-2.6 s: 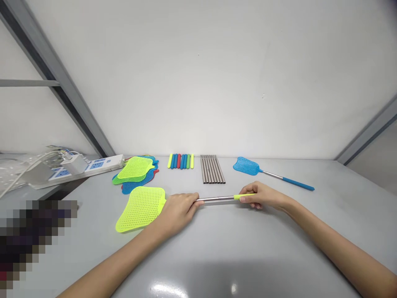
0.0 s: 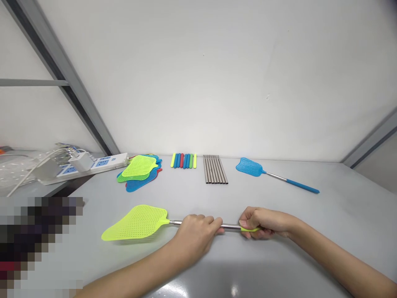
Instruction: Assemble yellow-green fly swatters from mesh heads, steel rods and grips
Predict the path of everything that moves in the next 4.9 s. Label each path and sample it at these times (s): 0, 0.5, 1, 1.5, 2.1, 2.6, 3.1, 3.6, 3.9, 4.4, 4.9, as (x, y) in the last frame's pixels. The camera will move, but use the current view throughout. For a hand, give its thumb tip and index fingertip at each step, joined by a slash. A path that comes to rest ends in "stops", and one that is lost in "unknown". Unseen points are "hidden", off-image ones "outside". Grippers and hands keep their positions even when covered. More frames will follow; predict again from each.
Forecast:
yellow-green fly swatter with steel rod: (202, 224) (202, 219) (202, 217) (203, 221) (203, 219) (204, 216) (206, 216) (215, 223) (216, 222) (216, 218) (217, 230)
left hand: (222, 228)/(214, 231) (223, 222)/(213, 227) (217, 218)/(207, 226) (219, 225)/(207, 229) (220, 224)/(208, 228) (221, 221)/(210, 224) (212, 219)/(202, 226) (220, 227)/(216, 229) (220, 226)/(223, 225) (216, 220)/(204, 228) (216, 231)/(208, 240)
right hand: (242, 227)/(251, 238) (239, 225)/(245, 232) (238, 215)/(250, 225) (239, 221)/(254, 233) (237, 218)/(246, 239) (236, 224)/(242, 231) (234, 218)/(227, 225) (231, 225)/(232, 235) (230, 223)/(224, 228) (233, 221)/(235, 231) (234, 233)/(249, 236)

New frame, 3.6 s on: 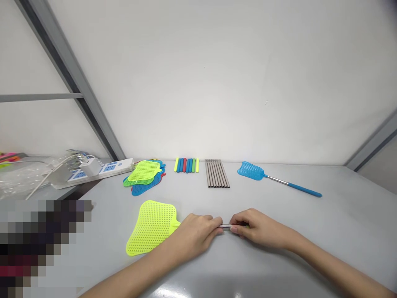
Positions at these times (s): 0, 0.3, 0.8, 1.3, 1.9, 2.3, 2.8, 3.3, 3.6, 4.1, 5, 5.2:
yellow-green fly swatter with steel rod: (217, 226) (219, 225) (219, 221) (220, 232) (222, 230) (225, 238) (226, 236) (225, 238) (225, 237) (225, 227) stops
left hand: (222, 229)/(219, 232) (222, 229)/(225, 227) (219, 222)/(207, 231) (219, 234)/(211, 242) (222, 232)/(211, 242) (227, 242)/(217, 252) (227, 240)/(215, 253) (229, 240)/(215, 255) (229, 240)/(219, 251) (222, 230)/(210, 238) (220, 236)/(213, 236) (219, 236)/(214, 236)
right hand: (233, 227)/(235, 238) (232, 226)/(226, 231) (235, 223)/(237, 234) (236, 235)/(251, 238) (239, 231)/(254, 232) (238, 240)/(243, 253) (237, 238)/(241, 253) (237, 238)/(242, 252) (237, 237)/(241, 251) (238, 228)/(244, 241) stops

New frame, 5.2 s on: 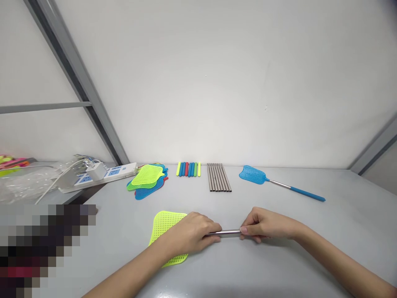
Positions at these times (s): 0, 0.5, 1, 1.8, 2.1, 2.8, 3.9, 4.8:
yellow-green fly swatter with steel rod: (227, 233) (233, 231) (230, 229) (231, 239) (231, 239) (225, 226) (224, 226) (224, 223)
left hand: (220, 241)/(215, 241) (219, 245)/(223, 237) (222, 238)/(216, 238) (222, 243)/(214, 246) (224, 244)/(214, 247) (217, 230)/(208, 235) (217, 231)/(204, 238) (214, 225)/(205, 233)
right hand: (243, 232)/(245, 245) (251, 229)/(253, 240) (249, 228)/(252, 239) (243, 239)/(252, 254) (241, 239)/(251, 255) (246, 230)/(251, 237) (251, 237)/(253, 234) (246, 229)/(257, 232)

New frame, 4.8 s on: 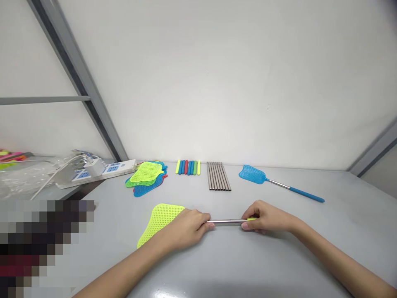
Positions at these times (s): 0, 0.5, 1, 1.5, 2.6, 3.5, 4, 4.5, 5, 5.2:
yellow-green fly swatter with steel rod: (223, 221) (225, 224) (226, 227) (229, 228) (227, 227) (225, 231) (226, 230) (226, 229) (221, 224) (219, 222)
left hand: (213, 223)/(204, 231) (217, 229)/(207, 234) (220, 230)/(209, 236) (213, 230)/(233, 224) (221, 233)/(232, 226) (227, 234)/(213, 237) (224, 229)/(213, 239) (222, 227)/(212, 238) (213, 210)/(201, 223) (212, 208)/(202, 221)
right hand: (245, 228)/(256, 231) (246, 230)/(261, 232) (241, 234)/(251, 241) (239, 232)/(249, 241) (240, 231)/(247, 241) (237, 231)/(246, 244) (238, 230)/(246, 244) (238, 230)/(246, 243) (240, 226)/(248, 239) (242, 223)/(251, 235)

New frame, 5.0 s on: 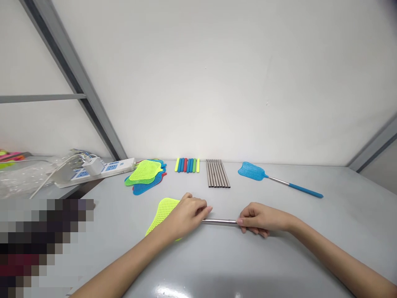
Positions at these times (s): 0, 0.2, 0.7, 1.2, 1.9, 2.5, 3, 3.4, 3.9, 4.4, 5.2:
yellow-green fly swatter with steel rod: (220, 221) (218, 219) (217, 213) (219, 204) (223, 211) (224, 214) (225, 215) (231, 219) (229, 216) stops
left hand: (212, 207)/(201, 220) (210, 205)/(201, 218) (206, 201)/(205, 204) (188, 184)/(182, 180) (195, 191)/(188, 189) (200, 196)/(189, 189) (200, 195)/(189, 188) (204, 198)/(195, 190) (201, 193)/(196, 186) (199, 193)/(199, 185) (197, 187)/(202, 200)
right hand: (239, 222)/(247, 235) (241, 220)/(249, 232) (244, 214)/(252, 226) (244, 209)/(252, 220) (245, 216)/(254, 228) (247, 216)/(255, 229) (247, 218)/(256, 230) (241, 222)/(251, 236) (241, 218)/(247, 236) stops

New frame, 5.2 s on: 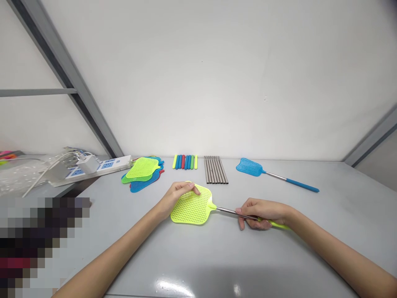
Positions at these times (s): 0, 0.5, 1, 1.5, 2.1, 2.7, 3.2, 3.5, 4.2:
yellow-green fly swatter with steel rod: (226, 210) (226, 210) (226, 212) (226, 222) (225, 228) (226, 227) (226, 226) (226, 228) (229, 232)
left hand: (194, 183)/(199, 196) (181, 174)/(186, 173) (206, 212)/(223, 207) (221, 225)/(217, 230) (218, 227)/(211, 238) (220, 228)/(211, 237) (219, 227)/(212, 235) (219, 230)/(213, 237) (222, 234)/(217, 242)
right hand: (237, 211)/(244, 230) (238, 211)/(243, 231) (237, 213)/(241, 232) (236, 224)/(242, 238) (235, 232)/(245, 241) (235, 229)/(241, 241) (234, 232)/(244, 235) (234, 231)/(246, 240) (233, 238)/(238, 249)

